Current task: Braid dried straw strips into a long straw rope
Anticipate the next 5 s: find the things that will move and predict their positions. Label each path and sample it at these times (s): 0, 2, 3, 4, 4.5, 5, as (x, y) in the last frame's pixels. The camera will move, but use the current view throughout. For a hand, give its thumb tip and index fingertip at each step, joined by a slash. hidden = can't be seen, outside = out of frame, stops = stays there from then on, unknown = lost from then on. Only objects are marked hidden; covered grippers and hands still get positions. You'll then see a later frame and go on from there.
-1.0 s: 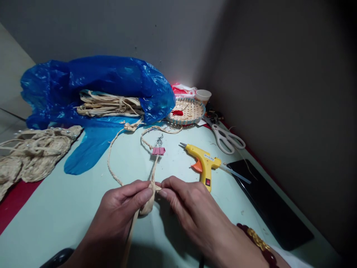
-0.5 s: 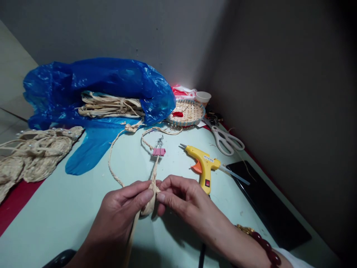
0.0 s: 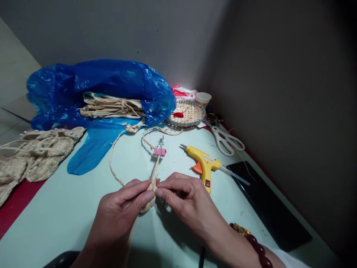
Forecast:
braided straw rope: (155, 173) (156, 176) (166, 173) (163, 177) (163, 179) (160, 179)
left hand: (156, 190)/(157, 183) (158, 218)/(165, 206) (175, 186)/(174, 186) (169, 192)/(164, 210) (168, 200)/(162, 213) (167, 195)/(162, 209)
right hand: (157, 190)/(148, 191) (159, 195)/(158, 209) (170, 190)/(171, 206) (178, 205)/(170, 214) (176, 207)/(171, 218) (160, 222)/(157, 217)

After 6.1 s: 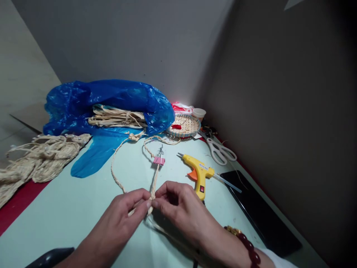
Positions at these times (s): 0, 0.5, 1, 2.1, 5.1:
left hand: (158, 205)/(153, 214) (148, 217)/(153, 226) (147, 229)/(158, 216) (154, 202)/(150, 224) (152, 200)/(145, 210)
right hand: (153, 201)/(155, 205) (157, 200)/(158, 208) (154, 204)/(152, 207) (162, 203)/(158, 212) (155, 152)/(165, 160)

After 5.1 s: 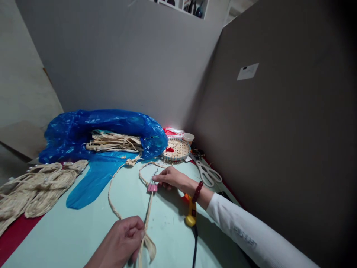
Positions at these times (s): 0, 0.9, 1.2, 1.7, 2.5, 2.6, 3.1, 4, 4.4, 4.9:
braided straw rope: (149, 208) (146, 199) (145, 196) (143, 186) (153, 175) (154, 174) (151, 176) (152, 176) stops
pink binder clip: (152, 188) (156, 184) (156, 182) (154, 182) (155, 182) (154, 181) (155, 181) (155, 183) (154, 184) (155, 190)
left hand: (149, 228)/(142, 240) (142, 216)/(134, 227) (140, 211)/(131, 223) (142, 194)/(136, 207) (151, 192)/(150, 198) (151, 192)/(150, 197) (150, 184)/(147, 191) (153, 187)/(152, 190) (152, 190)/(152, 192) (151, 191)/(152, 195)
right hand: (151, 178)/(160, 185) (154, 181)/(155, 183) (156, 179)/(156, 182) (153, 176)/(154, 179) (153, 176)/(154, 177) (153, 175)/(155, 175) (154, 177)/(163, 176) (155, 178)/(165, 175) (154, 182)/(157, 187) (159, 193)/(155, 189)

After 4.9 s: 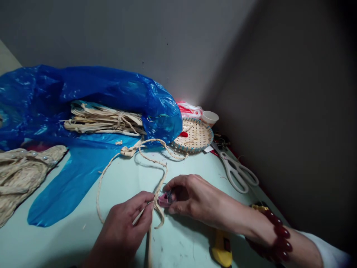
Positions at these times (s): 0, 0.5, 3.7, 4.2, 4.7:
braided straw rope: (162, 179) (163, 179) (153, 175) (151, 170) (153, 172)
pink binder clip: (164, 199) (167, 194) (156, 197) (156, 197) (161, 194)
left hand: (158, 204)/(159, 206) (159, 202)/(163, 203) (160, 215)/(153, 213) (158, 214)/(154, 211) (162, 203)/(157, 203)
right hand: (170, 210)/(165, 200) (170, 197)/(170, 199) unknown

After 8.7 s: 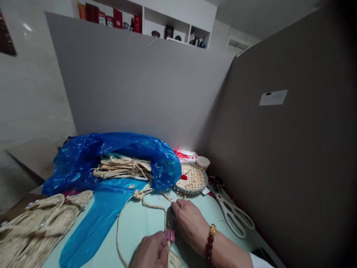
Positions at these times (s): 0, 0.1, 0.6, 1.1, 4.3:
braided straw rope: (159, 208) (159, 207) (126, 212) (126, 214) (153, 204)
single dried straw strip: hidden hidden hidden (126, 180) (137, 186)
left hand: (163, 246)/(165, 255) (162, 246)/(168, 255) (159, 252)/(170, 246) (162, 252)/(168, 246) (156, 237)/(163, 233)
right hand: (176, 215)/(174, 213) (175, 208)/(172, 207) (130, 186)/(132, 179) (137, 183)/(140, 179) (150, 181)/(153, 179)

